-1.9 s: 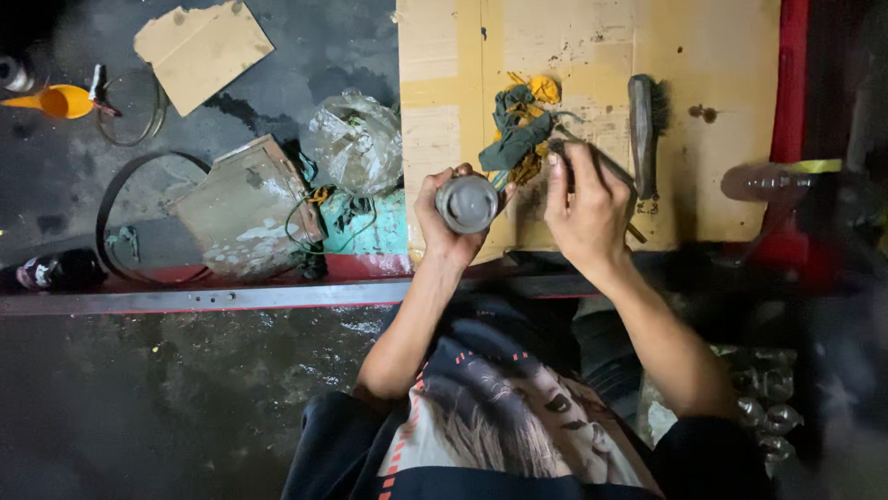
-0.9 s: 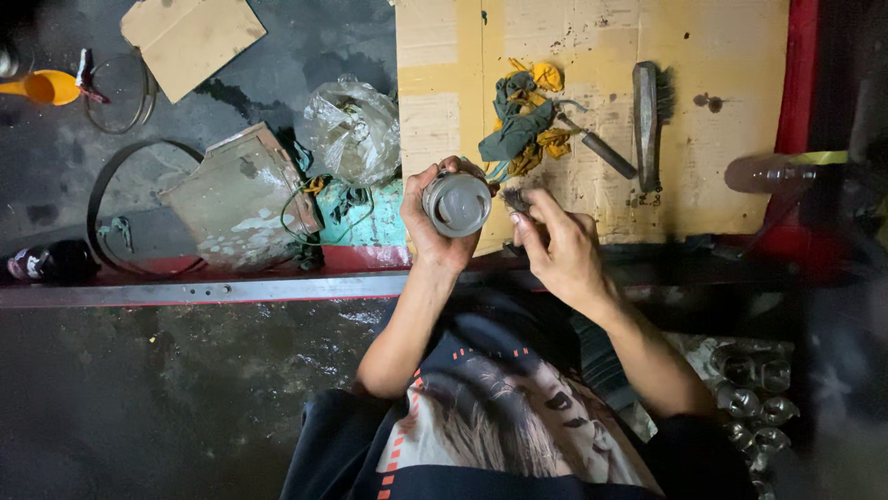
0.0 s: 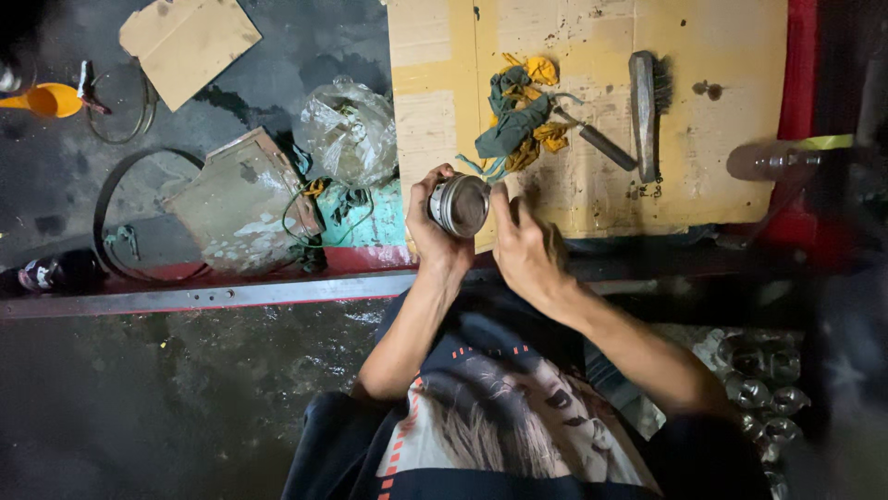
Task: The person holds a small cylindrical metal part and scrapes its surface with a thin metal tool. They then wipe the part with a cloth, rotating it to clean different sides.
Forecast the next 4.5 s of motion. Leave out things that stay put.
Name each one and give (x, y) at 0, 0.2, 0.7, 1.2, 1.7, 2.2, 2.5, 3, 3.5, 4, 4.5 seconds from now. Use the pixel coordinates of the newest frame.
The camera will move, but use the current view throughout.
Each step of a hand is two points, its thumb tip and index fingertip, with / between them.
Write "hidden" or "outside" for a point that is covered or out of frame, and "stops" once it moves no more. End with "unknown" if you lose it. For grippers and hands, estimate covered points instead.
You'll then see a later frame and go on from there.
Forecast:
silver metal piston: (459, 204) (454, 202) (465, 204) (461, 195) (467, 197) (465, 194) (469, 200) (469, 200) (460, 190) (456, 198) (447, 188)
thin metal-handled brush: (516, 218) (507, 208) (573, 223) (561, 217) (548, 225) (553, 224) (556, 225) (550, 225) (546, 218) (547, 203) (541, 222)
left hand: (419, 178)/(446, 174) (424, 178)/(443, 172) (429, 177)/(452, 172) (436, 165)/(454, 165) (453, 168)/(468, 169) (450, 168)/(466, 170) (450, 175)/(468, 174) (451, 176)/(467, 175) (432, 165)/(448, 161) (427, 164)/(454, 164) (413, 166)/(435, 156)
right hand: (502, 232)/(498, 185) (502, 213)/(494, 181) (508, 217)/(515, 211) (491, 210)/(493, 194) (495, 215)/(498, 214) (493, 209)/(495, 201) (498, 204)/(502, 200) (498, 202)/(504, 202) (496, 184)/(495, 176) (532, 184)/(532, 172) (528, 201)/(533, 182)

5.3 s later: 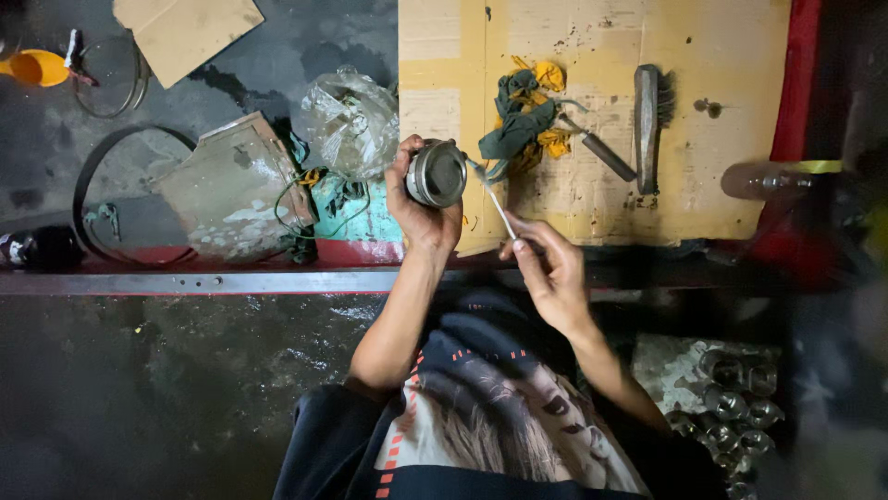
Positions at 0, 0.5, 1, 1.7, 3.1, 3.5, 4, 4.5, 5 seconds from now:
silver metal piston: (436, 175) (442, 186) (432, 185) (428, 184) (424, 180) (420, 180) (453, 180) (448, 171) (446, 180)
thin metal-handled brush: (509, 229) (500, 240) (494, 242) (491, 240) (489, 234) (487, 235) (525, 197) (534, 224) (506, 232)
left hand: (397, 156)/(417, 147) (414, 168)/(430, 164) (395, 162)/(417, 159) (401, 169)/(421, 164) (388, 152)/(409, 153) (371, 155)/(407, 154) (416, 148)/(453, 141) (405, 149)/(457, 123) (401, 154)/(437, 144)
right hand: (514, 238)/(506, 212) (506, 256)/(497, 235) (496, 251)/(490, 236) (495, 251)/(485, 236) (493, 246)/(483, 227) (493, 250)/(483, 231) (528, 212)/(527, 180) (545, 258)/(545, 216) (524, 271)/(515, 232)

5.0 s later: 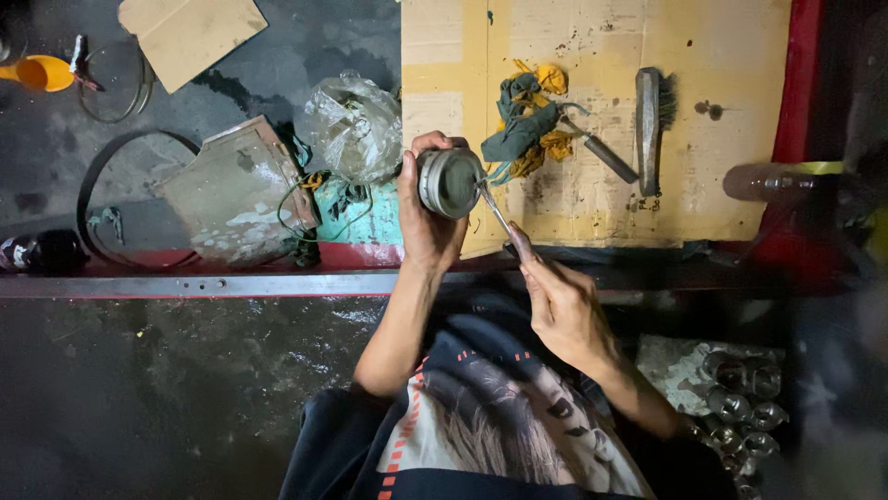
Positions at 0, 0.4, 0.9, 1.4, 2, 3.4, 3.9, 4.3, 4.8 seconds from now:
silver metal piston: (450, 182) (453, 185) (442, 183) (441, 177) (440, 166) (467, 182) (467, 187) (460, 185) (467, 194)
thin metal-handled brush: (509, 233) (506, 235) (494, 235) (486, 229) (485, 216) (499, 223) stops
left hand: (404, 156)/(440, 147) (411, 164)/(444, 157) (403, 162)/(431, 156) (411, 154)/(433, 147) (400, 148)/(429, 142) (437, 150)/(472, 153) (447, 155)/(471, 165) (448, 158)/(461, 171) (447, 161)/(468, 172)
right hand: (527, 273)/(518, 234) (524, 275)/(509, 225) (507, 269)/(492, 221) (497, 264)/(486, 216) (496, 250)/(483, 200) (510, 251)/(493, 204) (522, 262)/(499, 222) (519, 255)/(497, 212) (539, 279)/(503, 215)

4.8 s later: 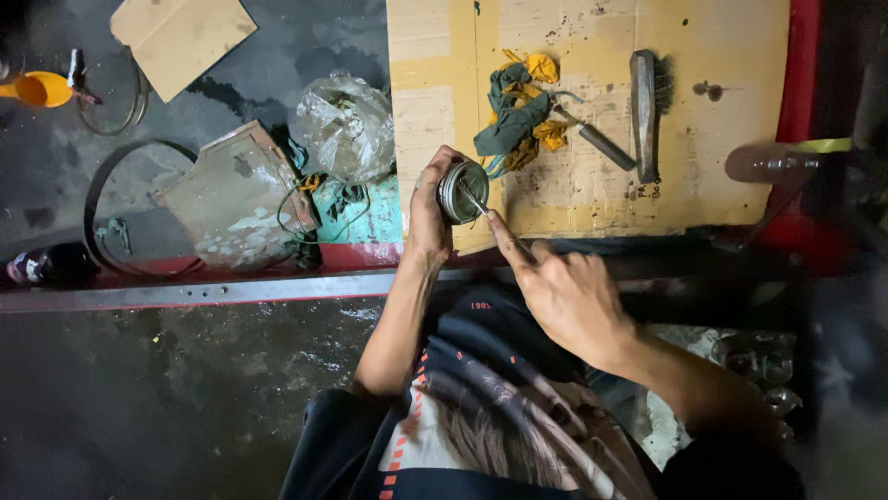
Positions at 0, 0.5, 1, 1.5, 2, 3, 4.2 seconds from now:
thin metal-handled brush: (495, 222) (527, 188) (493, 212) (500, 207) (494, 215) (491, 215) (533, 206)
left hand: (440, 158)/(461, 169) (425, 149)/(449, 154) (426, 154)/(453, 159) (449, 157)/(450, 168) (446, 157)/(453, 170) (446, 157)/(454, 166) (434, 148)/(454, 157)
right hand: (537, 274)/(497, 211) (533, 213)/(526, 173) (520, 252)/(490, 201) (528, 254)/(500, 197) (521, 263)/(495, 206) (526, 270)/(498, 208) (538, 220)/(532, 184)

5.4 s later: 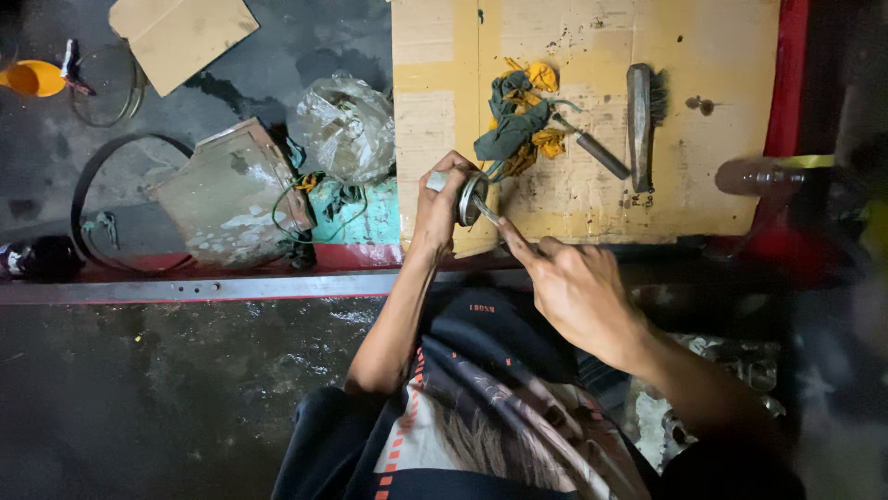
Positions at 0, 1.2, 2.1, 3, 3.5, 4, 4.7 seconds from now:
thin metal-handled brush: (504, 229) (488, 225) (515, 221) (546, 213) (567, 209) stops
left hand: (464, 168)/(472, 179) (447, 165)/(459, 174) (436, 160)/(460, 174) (446, 162)/(470, 178) (464, 169)/(483, 182) (462, 166)/(479, 181) (444, 162)/(467, 172)
right hand: (546, 275)/(503, 214) (518, 269)/(485, 208) (530, 249)/(514, 215) (558, 224)/(546, 219) (509, 208)/(512, 191) (514, 209)/(501, 186) (559, 209)/(533, 179)

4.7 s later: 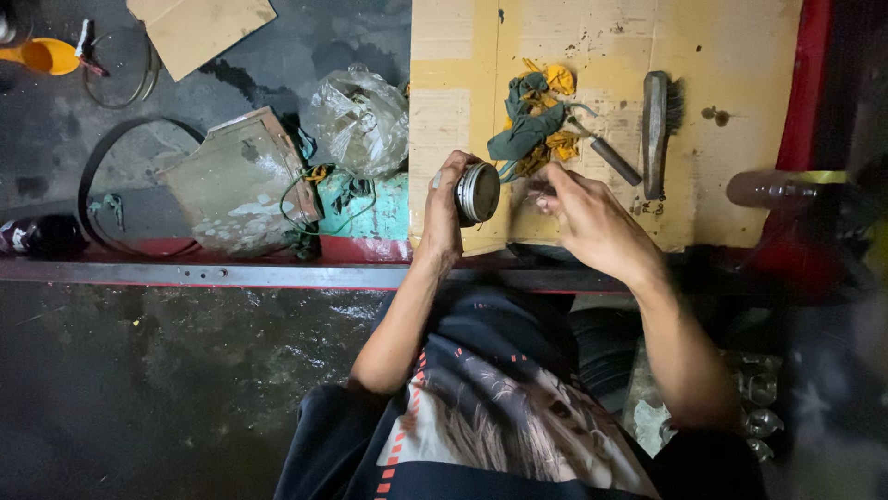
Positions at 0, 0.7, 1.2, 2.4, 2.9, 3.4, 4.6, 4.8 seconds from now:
silver metal piston: (475, 192) (487, 197) (479, 194) (482, 192) (484, 199) (482, 194) (476, 213) (473, 211)
thin metal-handled brush: (577, 207) (577, 205) (562, 222) (524, 210) (525, 199) hidden (585, 180) (585, 174)
left hand: (457, 159)/(479, 170) (474, 166)/(486, 184) (470, 168)/(478, 177) (487, 179)/(487, 165) (492, 186)/(491, 181) (485, 180)/(486, 176) (461, 172)/(499, 197) (464, 170)/(506, 198)
right hand: (570, 211)/(545, 180) (529, 201)/(508, 182) (509, 218)/(501, 203) (503, 200)/(510, 209) (516, 201)/(517, 214) (506, 205)/(510, 216) (566, 168)/(547, 172) (565, 169)/(553, 150)

